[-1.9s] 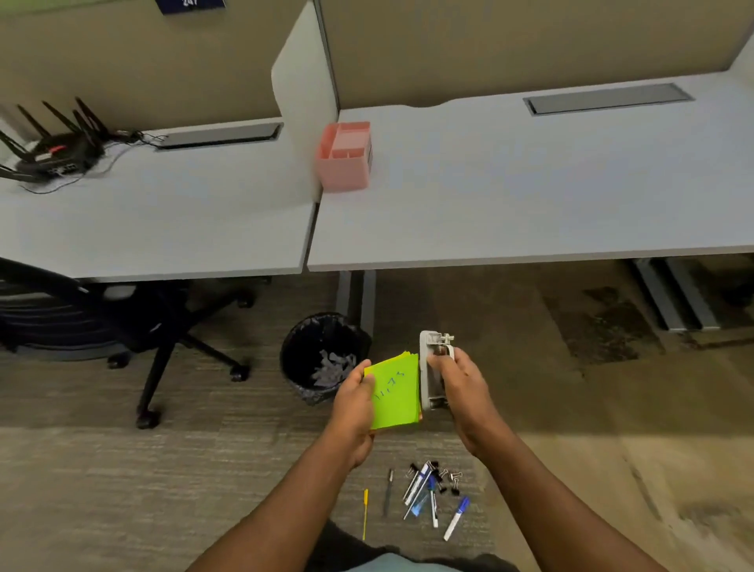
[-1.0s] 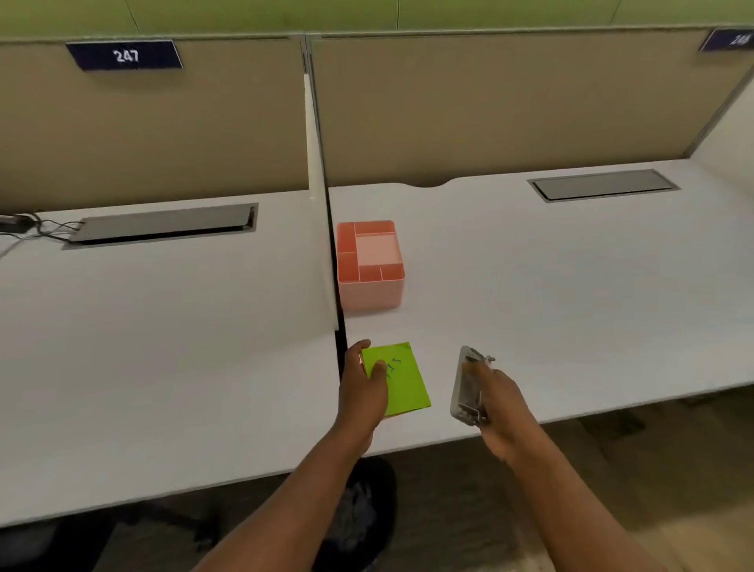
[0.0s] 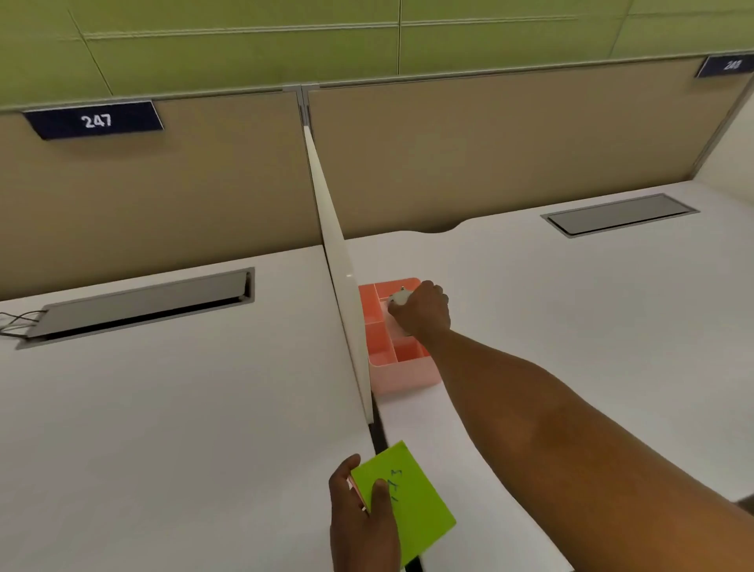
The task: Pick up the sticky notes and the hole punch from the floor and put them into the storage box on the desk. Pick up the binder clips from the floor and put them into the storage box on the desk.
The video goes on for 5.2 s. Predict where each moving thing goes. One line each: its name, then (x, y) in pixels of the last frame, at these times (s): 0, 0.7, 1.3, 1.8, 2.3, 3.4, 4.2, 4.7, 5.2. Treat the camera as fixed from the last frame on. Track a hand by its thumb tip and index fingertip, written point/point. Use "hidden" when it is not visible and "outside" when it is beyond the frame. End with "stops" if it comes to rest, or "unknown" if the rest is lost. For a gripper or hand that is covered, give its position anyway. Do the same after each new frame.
green sticky note pad: (406, 500) (431, 454) (407, 306) (369, 277) (360, 264) (363, 306) (363, 306) hidden hidden
left hand: (378, 479)/(361, 453) (404, 438)/(405, 404) (431, 391)/(406, 355) (424, 397)/(406, 351) (423, 403)/(409, 352) (418, 413)/(404, 359) outside outside outside
right hand: (389, 302)/(419, 291) (442, 432)/(443, 427) (422, 294)/(418, 277) (375, 279)/(376, 269) (365, 288)/(363, 276) (436, 376)/(441, 364) outside outside outside

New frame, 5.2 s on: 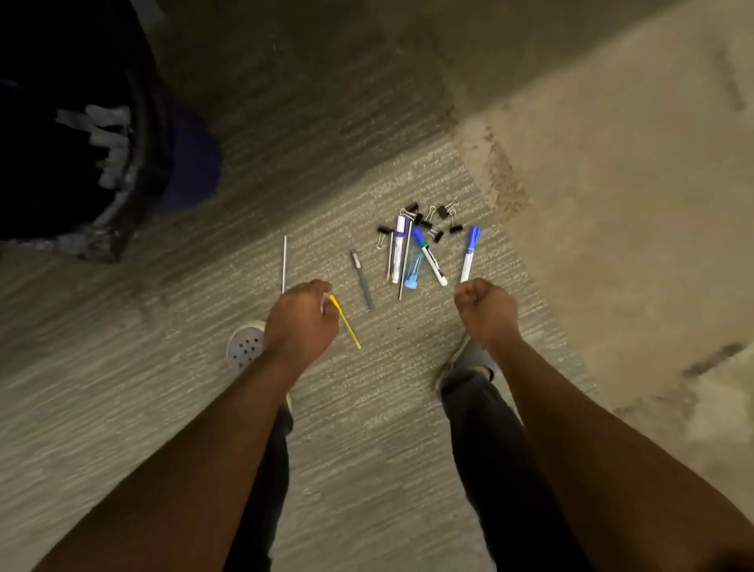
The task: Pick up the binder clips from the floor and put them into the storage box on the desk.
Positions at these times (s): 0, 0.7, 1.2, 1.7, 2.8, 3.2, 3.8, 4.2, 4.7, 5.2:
bunch of black binder clips: (430, 221) (430, 221) (426, 224) (444, 229) (457, 237) (455, 233) (452, 227) (469, 230) (445, 226) (436, 232)
left hand: (326, 304)/(328, 289) (387, 235)/(392, 222) (390, 243)/(395, 230) (381, 252)/(383, 231) (422, 222)/(430, 203) (409, 210)/(415, 200) (406, 218)/(414, 211) (404, 219)/(405, 209) (381, 209)/(370, 209) (373, 240)/(356, 219)
right hand: (460, 294)/(457, 295) (437, 247)/(442, 202) (439, 231)/(427, 219) (445, 234)/(454, 228) (459, 219)/(463, 222) (438, 235)/(444, 225) (450, 234)/(452, 227) (458, 236)/(467, 229) (432, 231)/(442, 213) (433, 236)/(433, 225)

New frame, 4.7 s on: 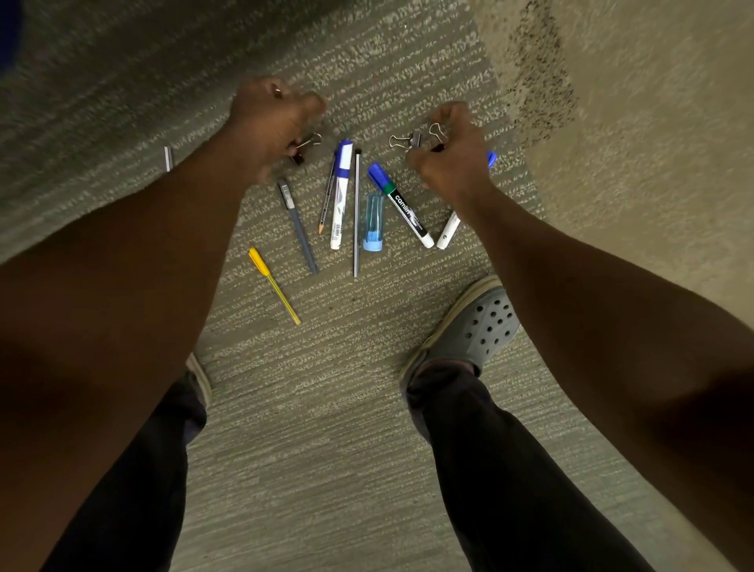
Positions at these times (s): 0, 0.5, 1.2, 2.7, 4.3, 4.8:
bunch of black binder clips: (424, 140) (412, 153) (280, 160) (490, 205) hidden hidden
left hand: (320, 104)/(299, 102) (314, 162)/(286, 124) (290, 150)/(293, 143) (406, 191)/(402, 160) unknown
right hand: (410, 152)/(429, 121) (411, 162)/(414, 143) (440, 168)/(443, 144) (489, 190)/(494, 186) unknown

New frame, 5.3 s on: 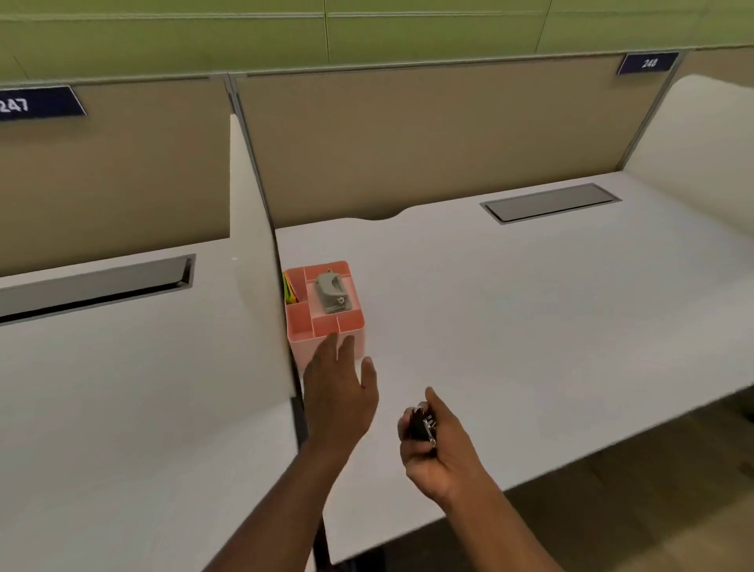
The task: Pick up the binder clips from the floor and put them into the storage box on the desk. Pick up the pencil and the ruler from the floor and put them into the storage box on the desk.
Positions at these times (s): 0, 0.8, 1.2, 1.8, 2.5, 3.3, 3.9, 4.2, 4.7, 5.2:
bunch of black binder clips: hidden (375, 321) (370, 311) (399, 285) hidden hidden hidden hidden hidden hidden
clear plastic drawer: hidden hidden hidden (366, 291) (362, 306) hidden hidden hidden hidden hidden

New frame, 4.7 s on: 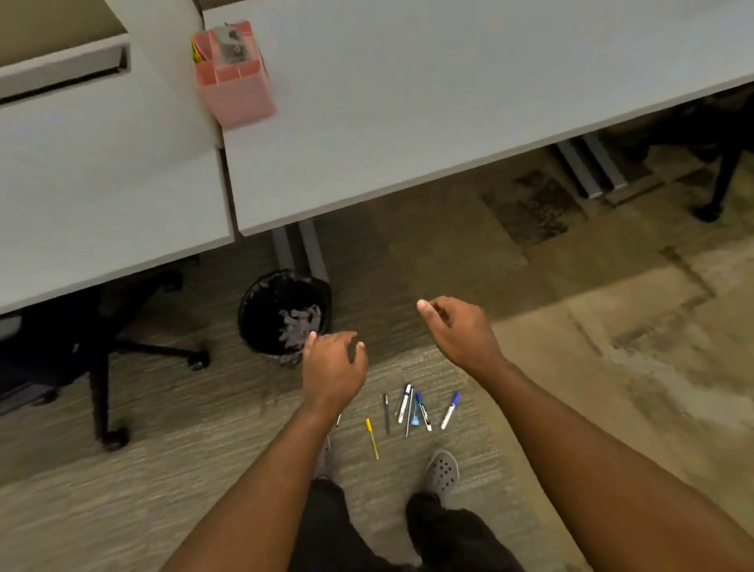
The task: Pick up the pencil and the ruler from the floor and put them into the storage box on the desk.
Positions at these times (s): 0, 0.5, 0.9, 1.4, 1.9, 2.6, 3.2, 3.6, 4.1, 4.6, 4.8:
long silver pencil: (339, 419) (339, 419) (339, 419) (351, 392) (364, 409) (364, 414) (366, 413) (357, 413) (347, 413) (386, 401) (387, 403)
long silver pencil: (410, 413) (410, 413) (410, 413) (412, 409) (400, 398) (388, 417) (381, 412) (360, 415) (346, 417) (388, 402) (388, 405)
short dark pencil: hidden (398, 401) (398, 401) (398, 401) (398, 401) (381, 414) (371, 420) (359, 416) (348, 414) (361, 404) (368, 399)
yellow pen: (372, 438) (372, 438) (372, 438) (372, 438) (372, 438) (372, 438) (372, 438) (372, 438) (371, 432) (404, 424) (403, 423)
left hand: (360, 344)/(353, 337) (349, 422)/(348, 410) (346, 413)/(345, 410) (346, 402)/(342, 395) (365, 419)/(365, 421) (369, 400)/(376, 413) (371, 413)/(375, 413) (364, 419)/(367, 420) (357, 411)/(352, 418) (394, 411)/(386, 412) (391, 411)/(389, 416)
right hand: (422, 301)/(432, 325) (415, 435)/(414, 440) (411, 425)/(410, 430) (413, 423)/(405, 414) (400, 399)/(399, 399) (388, 413)/(382, 406) (378, 414)/(380, 410) (359, 433)/(363, 424) (372, 433)/(376, 431) (403, 424)/(408, 424) (402, 419)/(402, 421)

